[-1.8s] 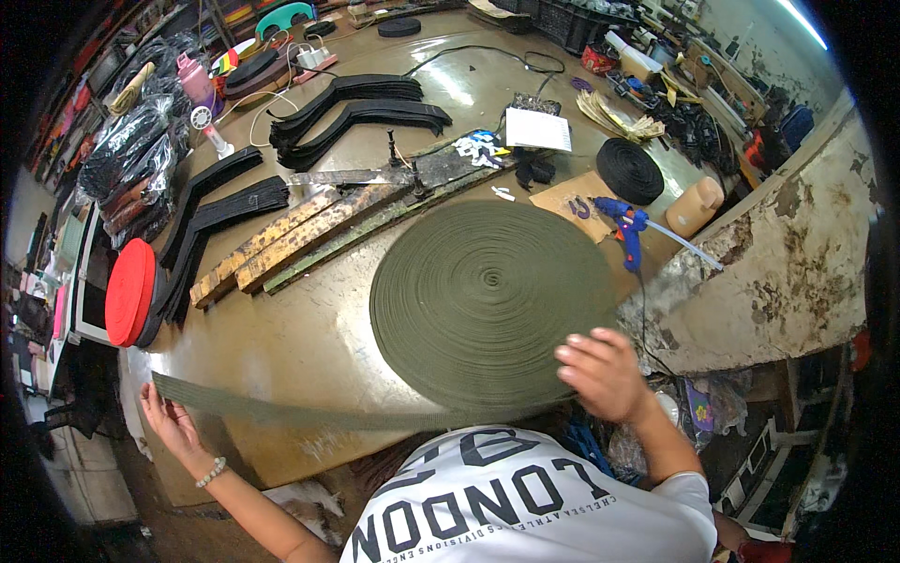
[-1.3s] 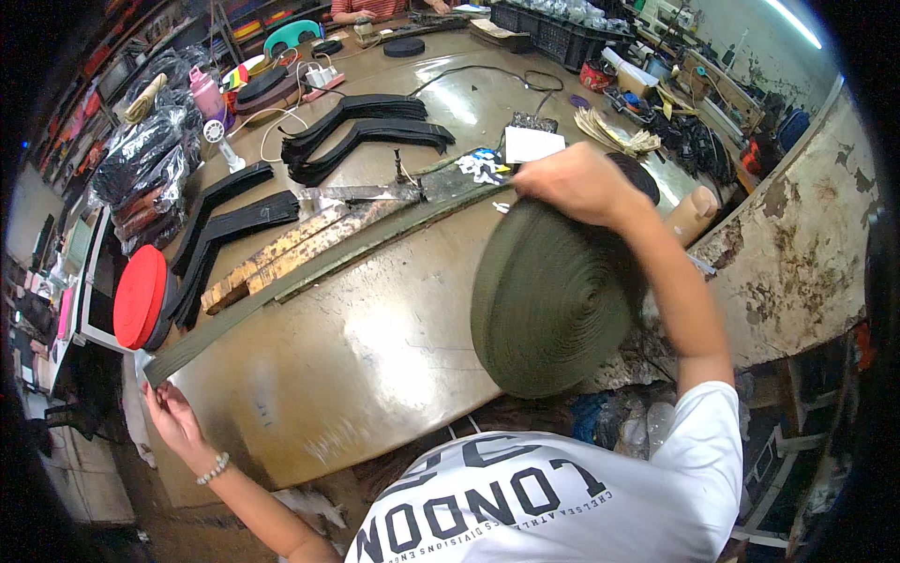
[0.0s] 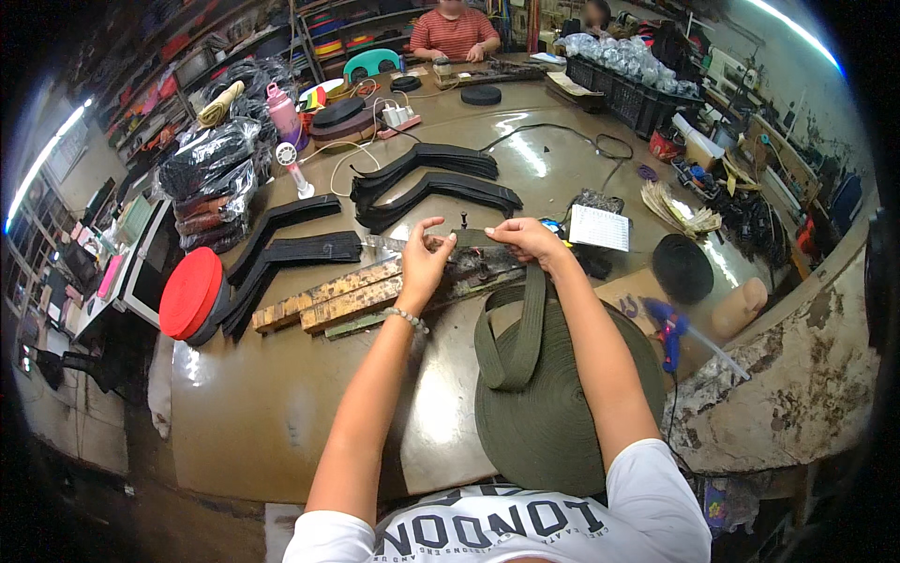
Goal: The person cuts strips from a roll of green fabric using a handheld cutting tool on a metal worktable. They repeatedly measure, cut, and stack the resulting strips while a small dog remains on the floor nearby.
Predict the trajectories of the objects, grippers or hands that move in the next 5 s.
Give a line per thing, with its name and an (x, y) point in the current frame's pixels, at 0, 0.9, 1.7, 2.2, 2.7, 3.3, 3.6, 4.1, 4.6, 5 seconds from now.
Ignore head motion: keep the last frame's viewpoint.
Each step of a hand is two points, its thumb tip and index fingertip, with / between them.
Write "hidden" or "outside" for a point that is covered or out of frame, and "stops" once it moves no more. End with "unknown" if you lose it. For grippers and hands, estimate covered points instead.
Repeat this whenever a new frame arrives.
large roll of olive green webbing: (570, 377) (570, 377) (570, 377) (576, 386) (554, 372) (560, 376) (565, 378) (576, 375) (586, 386) (569, 379)
small green webbing offcut: hidden (463, 247) (501, 202) hidden hidden (620, 289) stops
left hand: (453, 238)/(440, 221) (453, 246)/(441, 227) (480, 199)/(476, 185) (544, 389)/(562, 351) (508, 389)/(516, 350) (544, 397)/(563, 384) (549, 387)/(571, 377) (559, 381)/(582, 369) (569, 393)/(593, 380) (552, 382)/(573, 368)
right hand: (487, 232)/(496, 241) (485, 243)/(498, 252) (748, 220)/(681, 217) (645, 531)/(607, 534) (611, 507)/(615, 488) (629, 517)/(619, 515) (650, 544)/(638, 542) (578, 507)/(583, 495) (592, 535)/(596, 534) (595, 530)/(601, 531)

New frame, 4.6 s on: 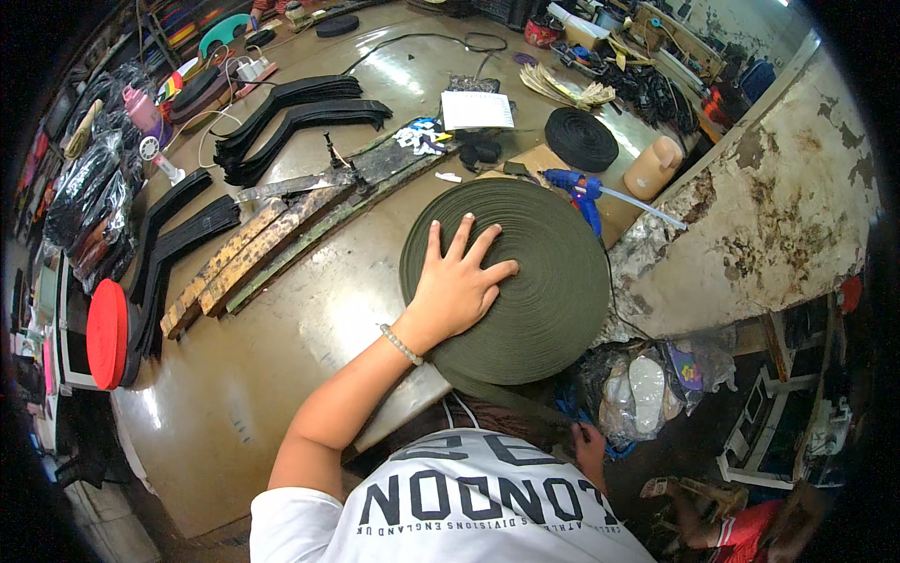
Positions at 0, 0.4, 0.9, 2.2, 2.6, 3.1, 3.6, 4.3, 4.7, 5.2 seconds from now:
large roll of olive green webbing: (509, 276) (488, 272) (456, 262) (470, 262) (455, 256) stops
left hand: (491, 287)/(512, 266) (469, 280)/(486, 259) (441, 268)/(455, 250) (467, 275)/(466, 257) (457, 270)/(453, 250) (468, 278)/(456, 254) (373, 236)/(380, 235) (248, 195)/(245, 200) (248, 199)/(252, 217) (248, 200)/(250, 219)
right hand: (575, 427)/(578, 425) (575, 421)/(582, 420) (498, 408)/(503, 400) (561, 391)/(568, 390) (609, 428)/(614, 431) (602, 318)/(585, 302) (385, 229)/(378, 196) (343, 129)/(363, 137) (364, 147)/(384, 154) (369, 164)/(387, 169)

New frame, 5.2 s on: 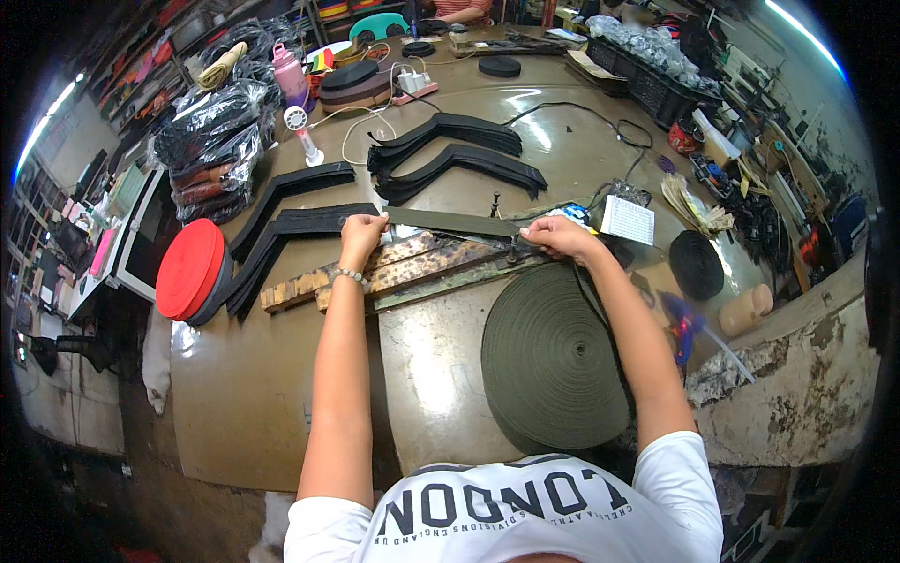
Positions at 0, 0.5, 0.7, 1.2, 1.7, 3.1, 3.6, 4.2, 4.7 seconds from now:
angled green webbing strip: hidden (442, 224) (453, 228) (354, 384) (370, 402) (386, 377) (386, 368) (381, 306) (376, 208)
left hand: (387, 213)/(383, 231) (378, 212)/(371, 218) (444, 230)/(439, 218) (398, 353)/(397, 333) (401, 374)/(392, 361) (400, 376)/(394, 363) (393, 373)/(388, 355) (383, 304)/(382, 309) (385, 204)/(383, 209)
right hand: (519, 231)/(532, 242) (543, 223)/(547, 232) (575, 227)/(572, 229) (473, 349)/(473, 330) (429, 371)/(425, 357) (423, 381)/(406, 354) (408, 372)/(403, 351) (505, 393)/(494, 384) (532, 204)/(542, 213)

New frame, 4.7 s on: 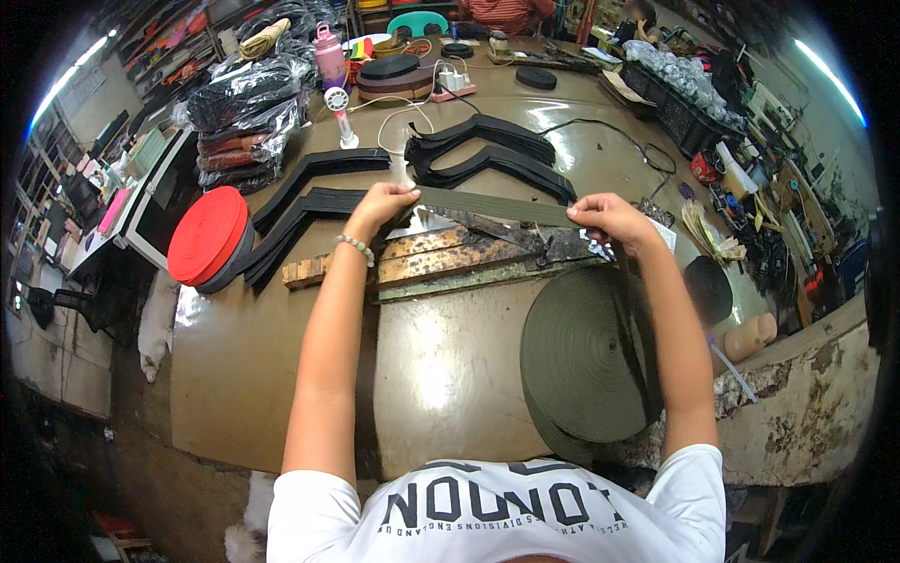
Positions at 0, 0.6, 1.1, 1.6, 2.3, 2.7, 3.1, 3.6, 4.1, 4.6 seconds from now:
angled green webbing strip: (419, 194) (426, 203) (425, 205) (427, 207) (271, 334) stops
left hand: (420, 194)/(416, 200) (423, 205)/(412, 219) (421, 205)/(410, 219) (424, 204)/(412, 210) (303, 305)/(291, 292) (421, 203)/(412, 215) (423, 207)/(413, 222) (420, 208)/(407, 218) (420, 209)/(402, 218) (478, 228)/(475, 210)
right hand: (568, 212)/(576, 221) (553, 221)/(563, 233) (546, 237)/(557, 247) (555, 235)/(565, 239) (435, 201)/(436, 197) (433, 205)/(435, 201) (526, 207)/(547, 208) (548, 236)/(558, 247) (544, 239)/(555, 248) (603, 240)/(604, 236)

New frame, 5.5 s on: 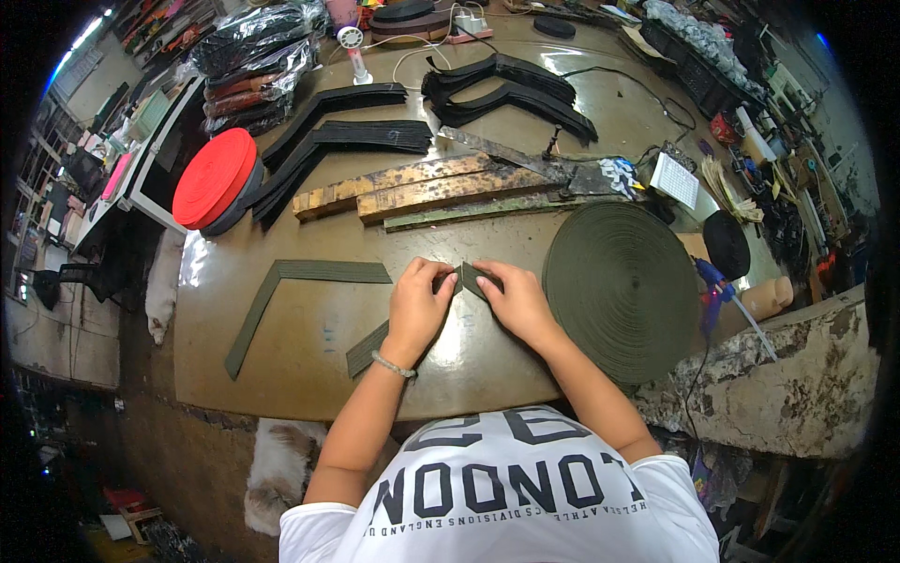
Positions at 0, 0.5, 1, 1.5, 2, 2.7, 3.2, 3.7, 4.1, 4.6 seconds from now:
angled green webbing strip: (408, 318) (455, 278) (458, 274) (479, 261) (446, 123) (444, 138) (445, 139) (278, 253) (278, 264) (278, 264)
left hand: (454, 280)/(447, 271) (454, 279)/(449, 273) (452, 279)/(449, 273) (475, 269)/(469, 265) (440, 127)/(431, 138) (440, 141)/(432, 154) (441, 141)/(431, 153) (283, 247)/(273, 243) (414, 151)/(410, 148) (450, 145)/(444, 161)
right hand: (481, 280)/(476, 265) (482, 287)/(475, 275) (467, 294)/(461, 274) (490, 298)/(488, 299) (599, 144)/(609, 158) (572, 174)/(585, 187) (574, 176)/(584, 186) (522, 104)/(525, 96) (457, 136)/(458, 134) (512, 137)/(529, 134)

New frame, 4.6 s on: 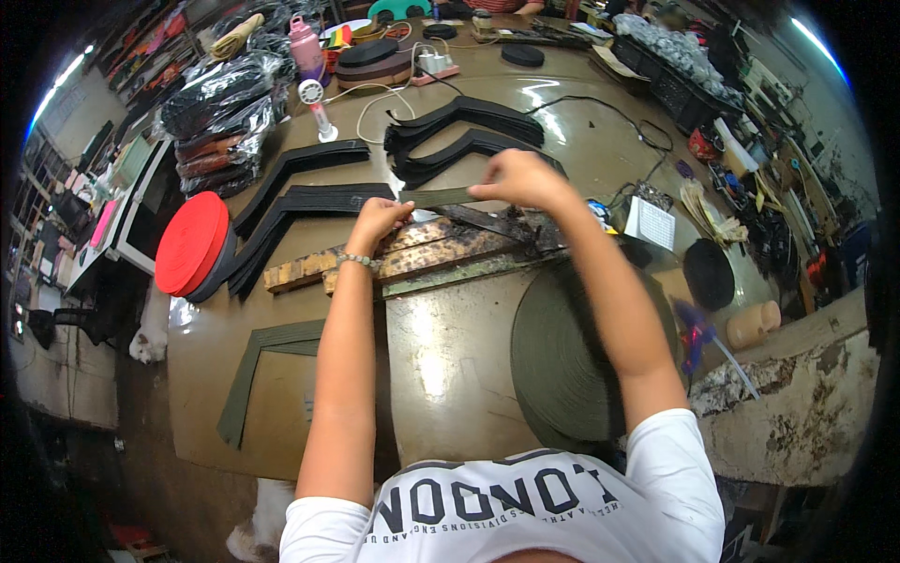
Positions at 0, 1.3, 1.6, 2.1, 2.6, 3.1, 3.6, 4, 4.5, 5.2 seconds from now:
angled green webbing strip: hidden (458, 211) (458, 212) (368, 373) (410, 338) (411, 336) (430, 328) (390, 186) (405, 196) (404, 197)
left hand: (415, 204)/(410, 220) (403, 202)/(383, 213) (502, 247)/(504, 215) (406, 341)/(400, 323) (410, 346)/(403, 332) (410, 346)/(405, 332) (422, 338)/(419, 331) (391, 190)/(390, 203) (403, 198)/(396, 209) (404, 201)/(396, 213)
right hand: (474, 196)/(493, 188) (559, 224)/(569, 226) (602, 229)/(593, 205) (464, 341)/(461, 325) (435, 335)/(429, 319) (425, 349)/(422, 329) (446, 358)/(443, 359) (564, 218)/(571, 232) (539, 206)/(552, 218) (535, 229)/(546, 238)

